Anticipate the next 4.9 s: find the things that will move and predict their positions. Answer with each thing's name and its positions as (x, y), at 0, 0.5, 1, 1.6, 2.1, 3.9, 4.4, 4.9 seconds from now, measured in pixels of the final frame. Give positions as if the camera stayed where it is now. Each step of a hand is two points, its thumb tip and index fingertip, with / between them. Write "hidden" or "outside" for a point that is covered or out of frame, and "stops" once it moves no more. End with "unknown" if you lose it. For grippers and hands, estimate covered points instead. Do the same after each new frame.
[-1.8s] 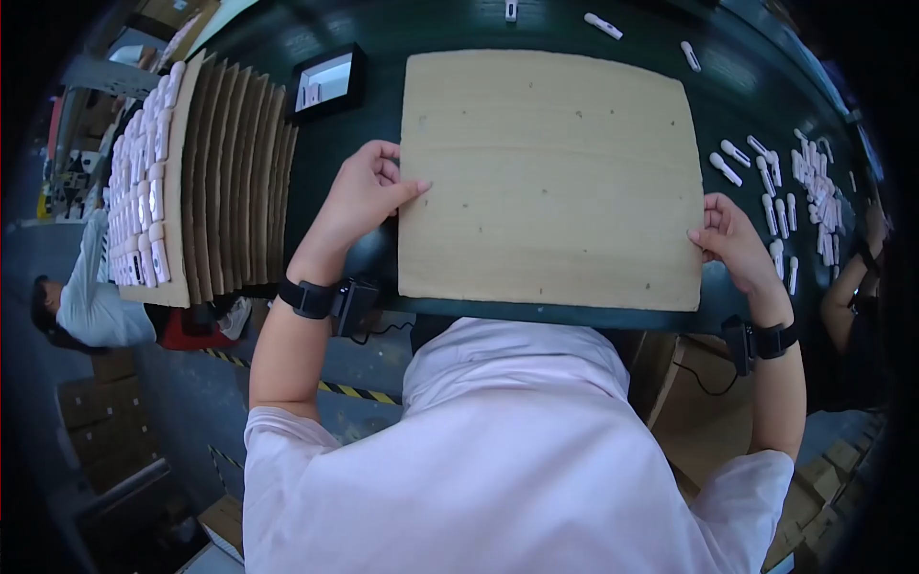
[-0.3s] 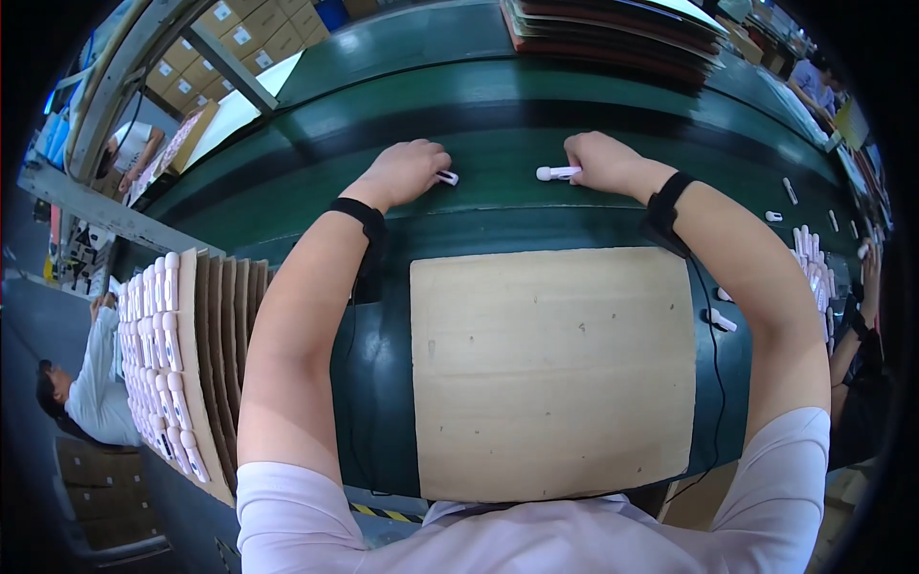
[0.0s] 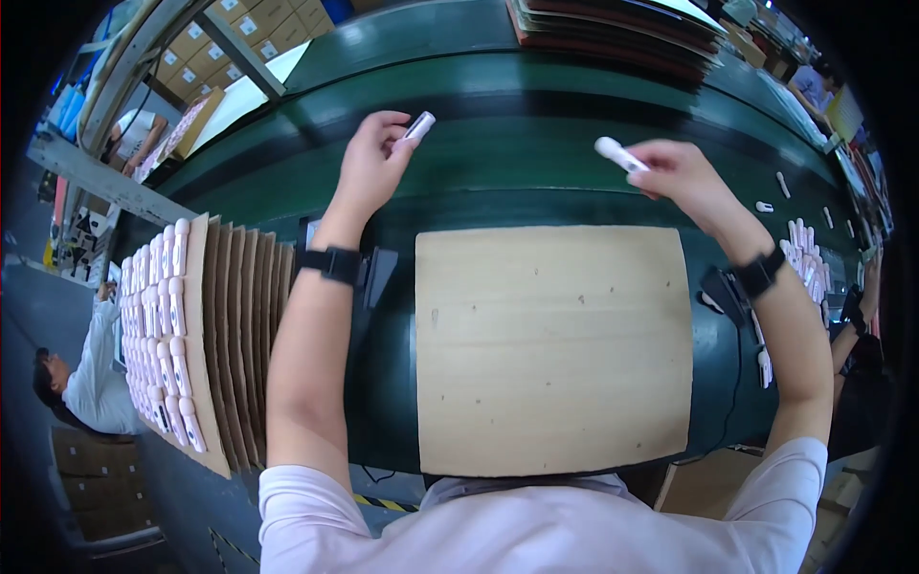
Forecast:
white mini wand massager: (416, 129) (426, 419) (496, 454) (499, 461) (505, 456) (531, 464) (420, 281) (431, 262)
white mini wand massager: (622, 156) (652, 442) (579, 454) (583, 458) (584, 454) (559, 469) (513, 266) (464, 264)
left hand: (415, 142)/(414, 131) (435, 426)/(423, 400) (496, 466)/(497, 445) (496, 467)/(502, 446) (505, 463)/(512, 444) (524, 451)/(530, 439) (426, 289)/(424, 281) (442, 293)/(440, 281)
right hand: (632, 178)/(626, 166) (644, 452)/(646, 421) (571, 463)/(575, 437) (570, 462)/(575, 444) (572, 460)/(580, 444) (551, 460)/(553, 446) (547, 270)/(538, 256) (497, 289)/(491, 276)

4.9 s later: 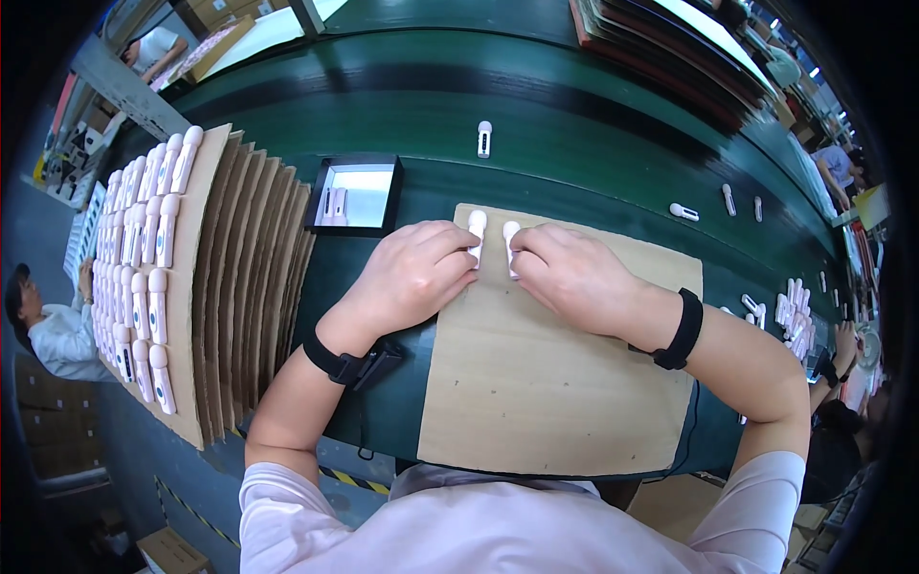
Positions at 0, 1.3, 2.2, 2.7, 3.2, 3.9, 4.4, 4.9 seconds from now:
white mini wand massager: (475, 237) (484, 233) (495, 222) stops
white mini wand massager: (513, 247) (517, 240) (530, 229) stops
white mini wand massager: (484, 139) (484, 139) (484, 139) (370, 134) (491, 134) (540, 273) stops
white mini wand massager: (684, 212) (684, 212) (612, 185) (601, 164) (629, 222) (649, 287) (651, 292) (655, 286)
left hand: (469, 272)/(473, 259) (474, 263)/(493, 210) (400, 96)/(384, 91) (380, 130)/(361, 123) (492, 130)/(489, 121) (549, 297)/(566, 252) (550, 299)/(571, 262) (558, 294)/(577, 259)
right hand: (526, 279)/(526, 265) (519, 271)/(513, 219) (620, 197)/(618, 179) (613, 179)/(616, 167) (631, 241)/(623, 215) (643, 309)/(650, 276) (640, 309)/(650, 278) (647, 302)/(657, 267)

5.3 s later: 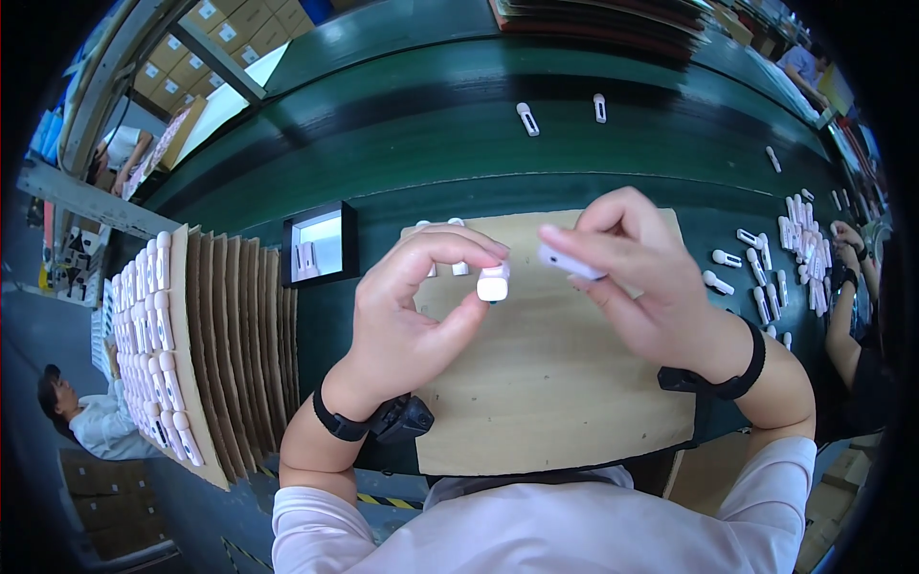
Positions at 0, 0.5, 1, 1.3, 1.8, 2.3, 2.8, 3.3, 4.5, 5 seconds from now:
white mini wand massager: (492, 283) (519, 284) (500, 246) (500, 250) (489, 232) (492, 242) stops
white mini wand massager: (572, 263) (544, 281) (529, 242) (527, 252) (526, 238) stops
white mini wand massager: (527, 119) (527, 119) (527, 119) (527, 119) (527, 119) (527, 119) (418, 131) (441, 118) (678, 230) (687, 374)
white mini wand massager: (600, 108) (600, 108) (600, 108) (600, 108) (600, 108) (600, 108) (600, 108) (600, 108) (436, 112) (529, 151)
left hand: (481, 290)/(490, 258) (505, 302)/(518, 264) (495, 274)/(499, 258) (497, 299)/(502, 286) (494, 277)/(496, 264) (469, 244)/(464, 230) (408, 134)/(421, 118) (424, 122)/(427, 111) (442, 118)/(419, 120) (479, 127)/(489, 117)
right hand: (579, 279)/(554, 247) (553, 296)/(541, 266) (546, 261)/(544, 250) (544, 292)/(540, 284) (541, 276)/(537, 265) (560, 274)/(551, 253) (612, 216)/(605, 194) (621, 210)/(611, 189) (684, 243)/(684, 229) (685, 386)/(687, 365)

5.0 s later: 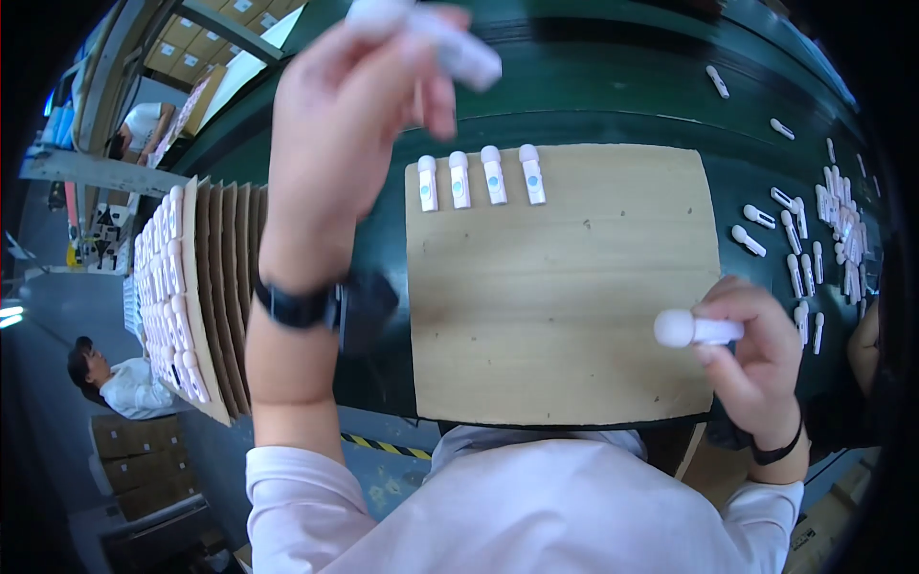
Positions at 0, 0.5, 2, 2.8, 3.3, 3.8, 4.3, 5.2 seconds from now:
white mini wand massager: (699, 329) (608, 387) (586, 407) (546, 428) (548, 427) (555, 412) (564, 429) (629, 296)
white mini wand massager: (431, 39) (499, 399) (505, 398) (525, 420) (525, 423) (532, 408) (540, 420) (556, 298)
left hand: (434, 45)/(456, 39) (502, 405)/(511, 375) (511, 406)/(506, 383) (538, 410)/(536, 377) (530, 384)/(526, 376) (529, 401)/(538, 383) (531, 409)/(549, 397) (546, 310)/(561, 293)
right hand: (698, 345)/(702, 319) (606, 400)/(611, 362) (589, 408)/(587, 385) (544, 415)/(549, 373) (557, 382)/(556, 377) (550, 410)/(553, 381) (552, 422)/(562, 409) (640, 326)/(640, 295)

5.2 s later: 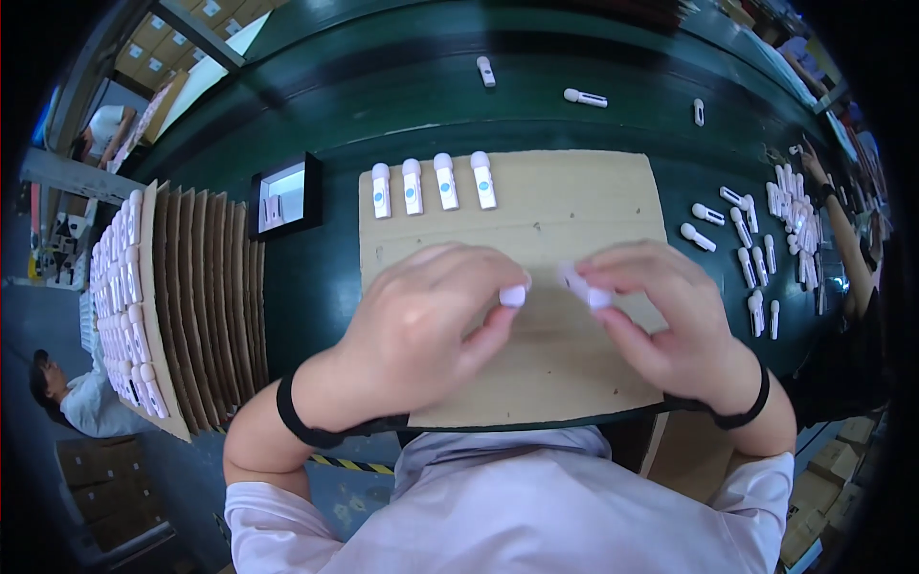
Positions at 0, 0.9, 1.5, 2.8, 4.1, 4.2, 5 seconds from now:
white mini wand massager: (584, 287) (551, 189) (547, 175) stops
white mini wand massager: (513, 294) (517, 179) stops
white mini wand massager: (485, 70) (485, 70) (485, 70) (363, 66) (474, 395) (475, 395) (483, 383)
white mini wand massager: (586, 98) (586, 98) (586, 98) (581, 92) (570, 387) (570, 387) (575, 377)
left hand: (503, 307)/(517, 288) (516, 238)/(518, 223) (501, 221)/(506, 207) (361, 77)/(354, 72) (474, 407)/(469, 377) (475, 406)/(469, 377) (485, 396)/(484, 370)
right hand: (596, 317)/(595, 286) (569, 229)/(564, 215) (573, 200)/(569, 180) (601, 114)/(588, 98) (556, 395)/(563, 367) (556, 394)/(563, 366) (567, 389)/(575, 357)

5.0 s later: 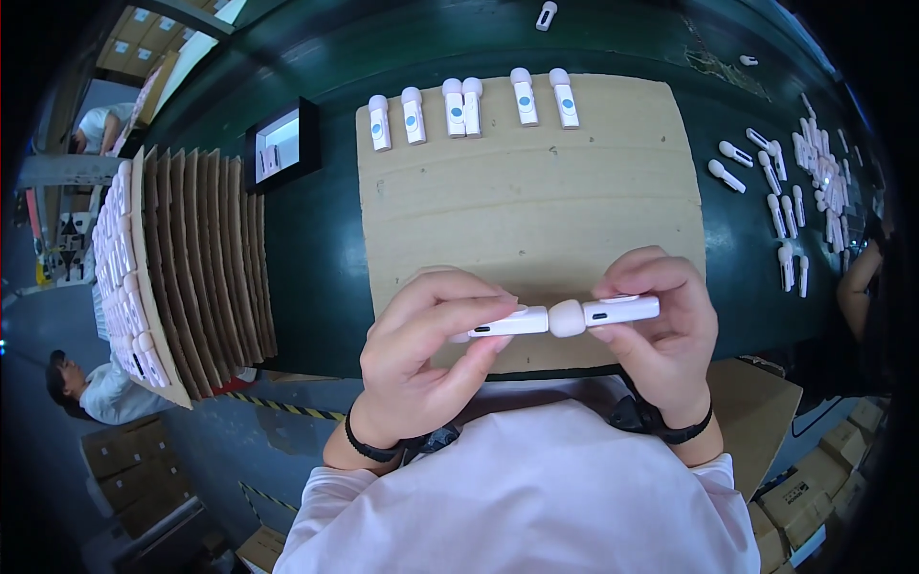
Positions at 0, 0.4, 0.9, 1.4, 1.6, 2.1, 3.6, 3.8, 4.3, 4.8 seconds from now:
white mini wand massager: (498, 324) (523, 327) (520, 320) (534, 323) (550, 283) (580, 246) (602, 103) stops
white mini wand massager: (605, 313) (556, 326) (548, 327) (571, 320) (612, 258) (608, 117) (627, 104) stops
white mini wand massager: (546, 16) (546, 16) (546, 16) (546, 16) (546, 16) (546, 16) (546, 16) (546, 16) (546, 16) (318, 21)
white mini wand massager: (748, 60) (748, 60) (748, 60) (748, 60) (748, 60) (748, 60) (748, 60) (748, 60) (619, 9) (650, 25)
left hand: (500, 339)/(498, 308) (526, 333)/(529, 278) (520, 332)/(522, 294) (535, 324)/(549, 300) (546, 303)/(557, 268) (559, 244)/(582, 224) (422, 101)/(418, 91) (367, 57)/(365, 59) (360, 38)/(348, 41) (348, 54)/(332, 58)
right hand: (594, 331)/(603, 291) (554, 341)/(547, 284) (549, 337)/(548, 296) (564, 326)/(566, 303) (617, 270)/(618, 242) (625, 151)/(619, 134) (614, 96)/(614, 88) (621, 90)/(621, 81) (644, 30)/(628, 13) (675, 49)/(674, 37)

